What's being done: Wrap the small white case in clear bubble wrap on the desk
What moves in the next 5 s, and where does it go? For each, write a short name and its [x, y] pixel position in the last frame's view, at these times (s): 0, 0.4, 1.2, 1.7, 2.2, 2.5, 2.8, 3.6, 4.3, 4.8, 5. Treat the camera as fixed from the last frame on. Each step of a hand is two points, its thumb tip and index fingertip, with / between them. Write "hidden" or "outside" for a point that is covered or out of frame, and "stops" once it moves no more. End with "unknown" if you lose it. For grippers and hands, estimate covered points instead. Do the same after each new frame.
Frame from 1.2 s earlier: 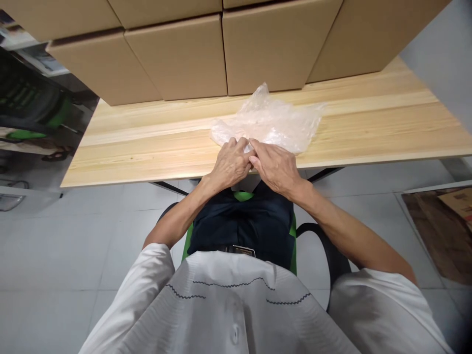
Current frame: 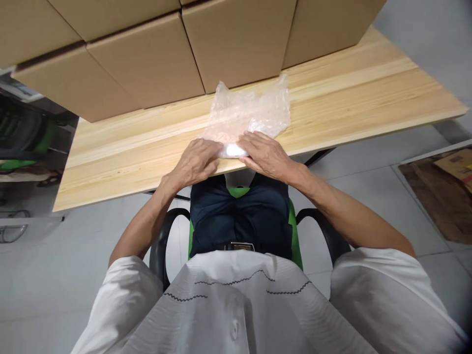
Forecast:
left hand: [215, 160]/[223, 151] [210, 152]/[218, 153] [214, 137]/[217, 142] [222, 136]/[223, 136] [227, 136]/[224, 132] [220, 137]/[222, 136] [217, 149]/[222, 143] [229, 161]/[224, 151] [233, 160]/[230, 146] [233, 152]/[229, 151] [230, 144]/[231, 144]
right hand: [241, 158]/[233, 147] [241, 159]/[233, 146] [238, 160]/[230, 149] [237, 159]/[230, 148] [237, 159]/[231, 149] [238, 160]/[234, 152] [238, 160]/[233, 150] [237, 159]/[237, 153] [236, 158]/[231, 147] [236, 152]/[234, 149] [237, 147]/[231, 143]

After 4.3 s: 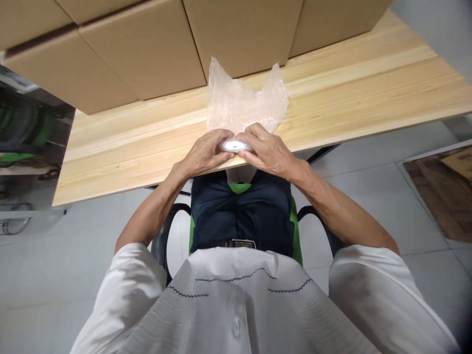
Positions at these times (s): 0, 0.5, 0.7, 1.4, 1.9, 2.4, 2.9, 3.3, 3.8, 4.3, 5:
small white case: [235, 146] [235, 141] [236, 140] [237, 137] [235, 137] [235, 135] [240, 136] [241, 134] [235, 129] [239, 128] [235, 126]
left hand: [235, 155]/[232, 140] [235, 147]/[231, 146] [233, 139]/[234, 139] [235, 128]/[235, 125] [229, 128]/[232, 130] [236, 147]/[236, 127] [239, 148]/[238, 130] [238, 143]/[239, 135] [241, 131]/[235, 136] [241, 115]/[233, 125] [238, 107]/[232, 112]
right hand: [239, 153]/[233, 142] [239, 147]/[236, 144] [240, 141]/[234, 138] [237, 131]/[233, 128] [240, 147]/[232, 135] [244, 140]/[238, 137] [243, 136]/[241, 137] [246, 134]/[241, 131] [243, 137]/[231, 131] [243, 125]/[240, 129] [237, 133]/[231, 124]

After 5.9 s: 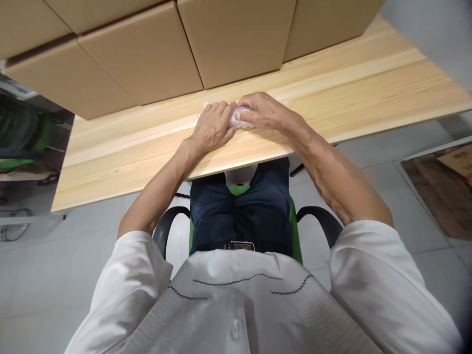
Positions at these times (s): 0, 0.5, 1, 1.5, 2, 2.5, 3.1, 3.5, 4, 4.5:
clear bubble wrap sheet: [239, 116] [241, 124] [239, 126] [231, 104] [225, 105] [232, 109] [243, 110] [228, 106] [206, 96] [214, 91]
left hand: [243, 130]/[237, 110] [242, 124]/[237, 107] [232, 127]/[228, 120] [226, 117]/[212, 115] [230, 118]/[218, 114] [234, 125]/[224, 125] [231, 129]/[231, 116] [225, 130]/[219, 121] unknown
right hand: [239, 118]/[245, 120] [229, 114]/[232, 114] [236, 108]/[235, 106] [273, 83]/[254, 101] [240, 110]/[226, 118] [227, 114]/[231, 110] [234, 117]/[235, 111] [217, 96]/[222, 93] [209, 99]/[219, 102] [235, 75]/[235, 85]

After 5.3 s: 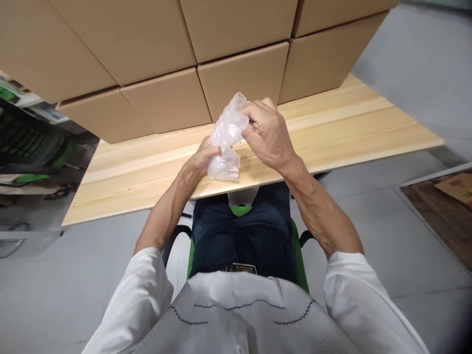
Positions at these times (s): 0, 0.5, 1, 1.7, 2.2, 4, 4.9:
clear bubble wrap sheet: [227, 136] [224, 139] [226, 142] [233, 144] [214, 117] [200, 113] [228, 120]
left hand: [227, 150]/[223, 147] [228, 144]/[225, 143] [229, 149]/[226, 146] [230, 160]/[230, 154] [219, 137]/[216, 132] [204, 121]/[214, 130] [221, 118]/[240, 140]
right hand: [239, 123]/[233, 129] [235, 141]/[226, 147] [227, 156]/[212, 152] [240, 129]/[233, 122] [243, 127]/[241, 112] [237, 130]/[240, 152] [227, 148]/[227, 138]

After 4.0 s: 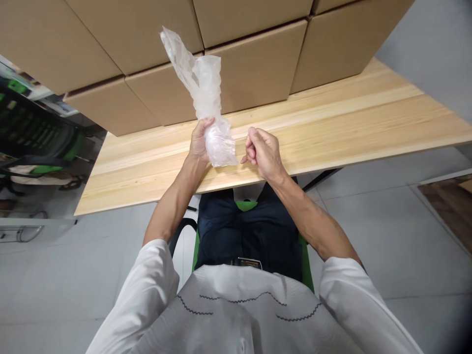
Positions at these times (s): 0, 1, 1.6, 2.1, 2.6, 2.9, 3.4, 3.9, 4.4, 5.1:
clear bubble wrap sheet: [207, 103] [236, 110] [246, 132] [242, 139] [256, 137] [255, 138] [255, 134] [259, 136] [266, 141] [265, 132]
small white case: [214, 138] hidden hidden hidden [294, 131] [291, 132] [305, 124] [321, 114] [317, 116] [255, 149]
left hand: [211, 111]/[221, 121] [229, 108]/[248, 132] [256, 160]/[252, 148] [246, 167]/[241, 171] [241, 168]/[237, 170] [225, 162]/[226, 164] [243, 165]/[247, 156] [245, 175]/[246, 168] [246, 153]/[248, 141] [238, 154]/[238, 141]
right hand: [247, 121]/[248, 145] [234, 141]/[235, 130] [253, 141]/[256, 130] [255, 150]/[248, 146] [299, 138]/[293, 130] [306, 122]/[300, 113] [282, 146]/[278, 146] [304, 136]/[300, 141] [306, 118]/[308, 113] [248, 154]/[242, 146]

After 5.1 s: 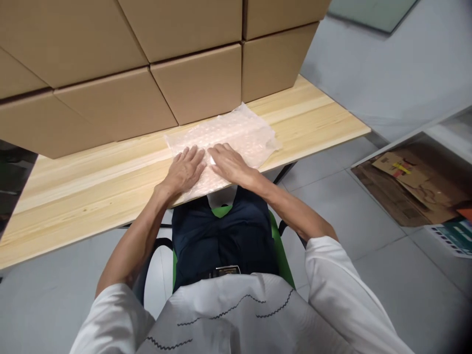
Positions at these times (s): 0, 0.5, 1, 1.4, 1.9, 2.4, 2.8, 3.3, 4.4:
clear bubble wrap sheet: [225, 141] [206, 151] [199, 154] [193, 154] stops
small white case: [212, 159] [183, 166] stops
left hand: [203, 164]/[202, 151] [173, 152]/[174, 145] [241, 156]/[234, 161] [244, 158]/[230, 160] [239, 148]/[233, 165] [233, 161]/[232, 168] [241, 162]/[234, 169] [232, 160]/[232, 166] [237, 139]/[230, 154]
right hand: [212, 163]/[205, 156] [259, 141]/[254, 143] [245, 167]/[239, 166] [232, 175]/[219, 175] [232, 146]/[231, 146] [225, 149]/[225, 152] [227, 152]/[228, 154] [228, 146]/[230, 149] [232, 151]/[233, 155]

